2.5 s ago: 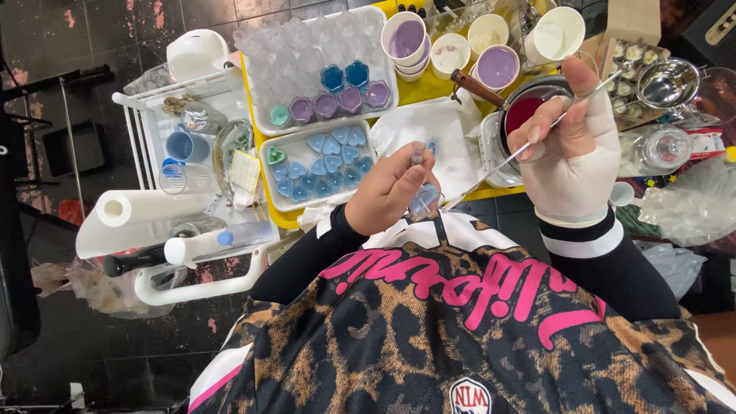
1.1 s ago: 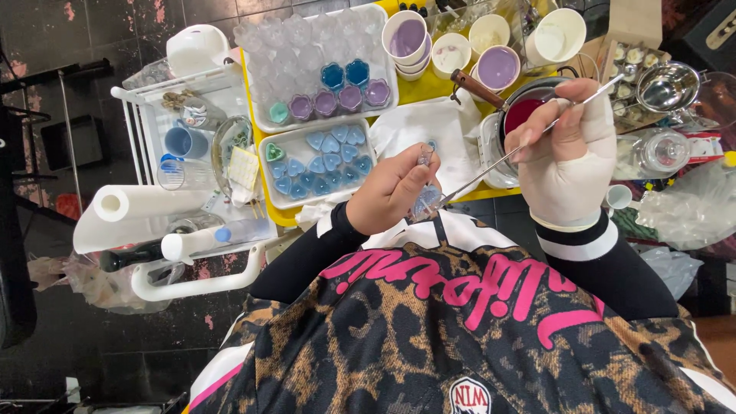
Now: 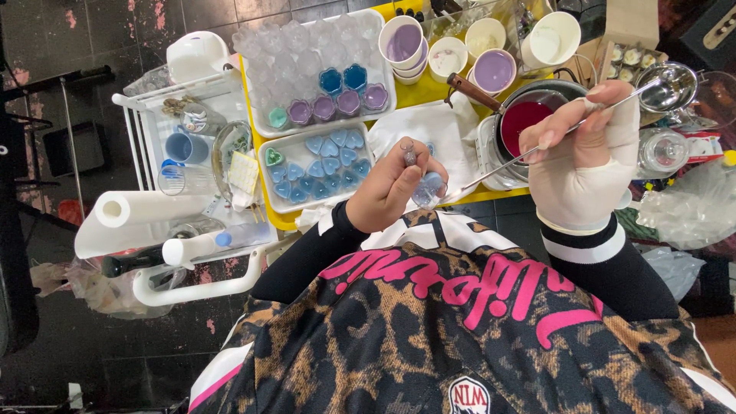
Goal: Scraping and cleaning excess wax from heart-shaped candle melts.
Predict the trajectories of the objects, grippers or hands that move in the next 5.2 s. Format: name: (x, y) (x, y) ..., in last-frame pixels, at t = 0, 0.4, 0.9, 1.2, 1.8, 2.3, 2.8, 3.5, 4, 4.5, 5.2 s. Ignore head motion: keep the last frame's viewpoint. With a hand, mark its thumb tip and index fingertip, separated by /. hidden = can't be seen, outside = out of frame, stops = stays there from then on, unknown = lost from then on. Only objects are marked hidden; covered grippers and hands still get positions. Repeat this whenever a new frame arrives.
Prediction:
blue heart-shaped candle in clear cup: (429, 190) (428, 190) (416, 191) (414, 189) (410, 200) (426, 180) (427, 173) (411, 174) (411, 180) (415, 182) (418, 175)
long thin metal spatula: (555, 138) (547, 134) (594, 135) (528, 153) (452, 136) (483, 124) (479, 116) (544, 150) (531, 153) (524, 153) (523, 162)
small silver metal clipper: (409, 156) (410, 159) (404, 154) (403, 152) (411, 159) (396, 149) (384, 155) (371, 149) (372, 155) (376, 162) (376, 160)
left hand: (418, 167)/(420, 171) (419, 171)/(419, 172) (398, 166)/(413, 169) (388, 161)/(414, 164) (376, 164)/(424, 175) (388, 159)/(412, 163) (408, 173)/(399, 162) (391, 154)/(385, 158) (399, 162)/(385, 164) (404, 171)/(386, 169) (406, 169)/(387, 168)
right hand: (605, 118)/(586, 117) (593, 118)/(574, 116) (672, 128)/(631, 145) (526, 206)/(521, 194) (422, 224)/(404, 177) (419, 214)/(435, 165) (420, 212)/(444, 150) (660, 125)/(584, 154) (635, 103)/(576, 155) (616, 105)/(567, 157) (616, 110)/(570, 162)

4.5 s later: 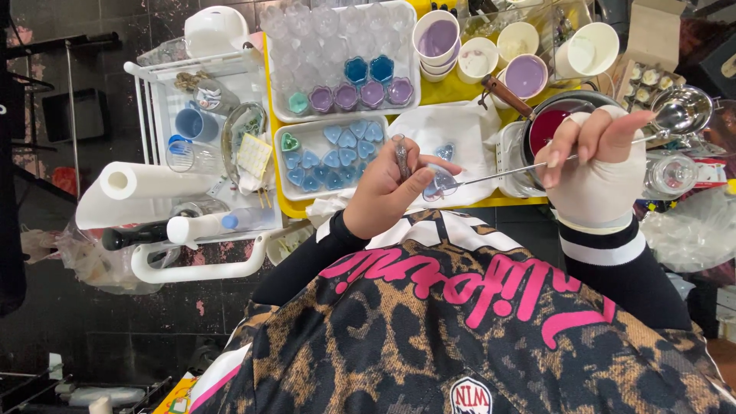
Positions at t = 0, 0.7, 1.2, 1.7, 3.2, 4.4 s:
small silver metal clipper: (401, 160) (402, 158) (405, 157) (407, 159) (414, 174) (417, 176)
left hand: (430, 172)/(411, 168) (431, 169)/(412, 167) (431, 164)/(415, 166) (432, 168)/(415, 166) (449, 204)/(431, 172) (451, 197)/(446, 169)
right hand: (652, 123)/(594, 171) (653, 128)/(597, 177) (649, 128)/(599, 178) (647, 122)/(604, 175) (662, 124)/(615, 176) (652, 133)/(602, 180)

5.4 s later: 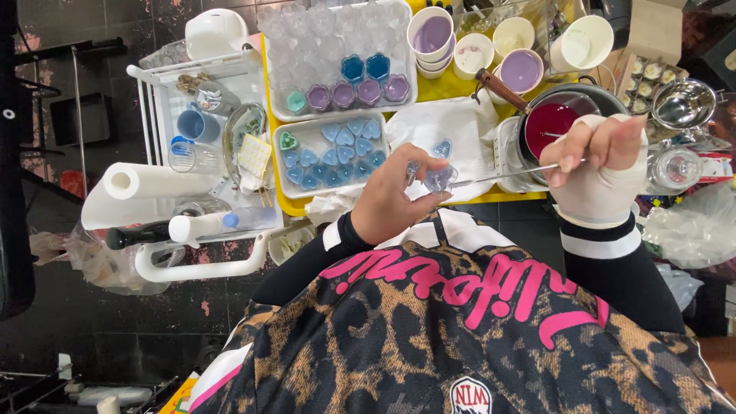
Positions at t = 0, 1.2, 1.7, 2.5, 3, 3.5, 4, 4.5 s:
blue heart-shaped candle in clear cup: (439, 177) (438, 180) (428, 182) (415, 184) (421, 179) (426, 177) stops
long thin metal spatula: (552, 167) (555, 158) (544, 156) (528, 154) (532, 166) (567, 155) (543, 158) (547, 146)
small silver metal clipper: (412, 171) (407, 173) (397, 170) (392, 187) (397, 186) (404, 176) (403, 173) (410, 164)
left hand: (446, 195)/(438, 165) (447, 199)/(421, 173) (445, 202)/(411, 171) (452, 198)/(402, 171) (456, 188)/(407, 171) (466, 190)/(416, 162) (468, 192)/(417, 162) (465, 199)/(424, 154)
right hand: (644, 119)/(595, 168) (640, 115)/(592, 167) (624, 102)/(588, 156) (598, 98)/(567, 156) (617, 108)/(577, 164) (622, 111)/(582, 163) (619, 111)/(579, 162) (630, 185)/(565, 190)

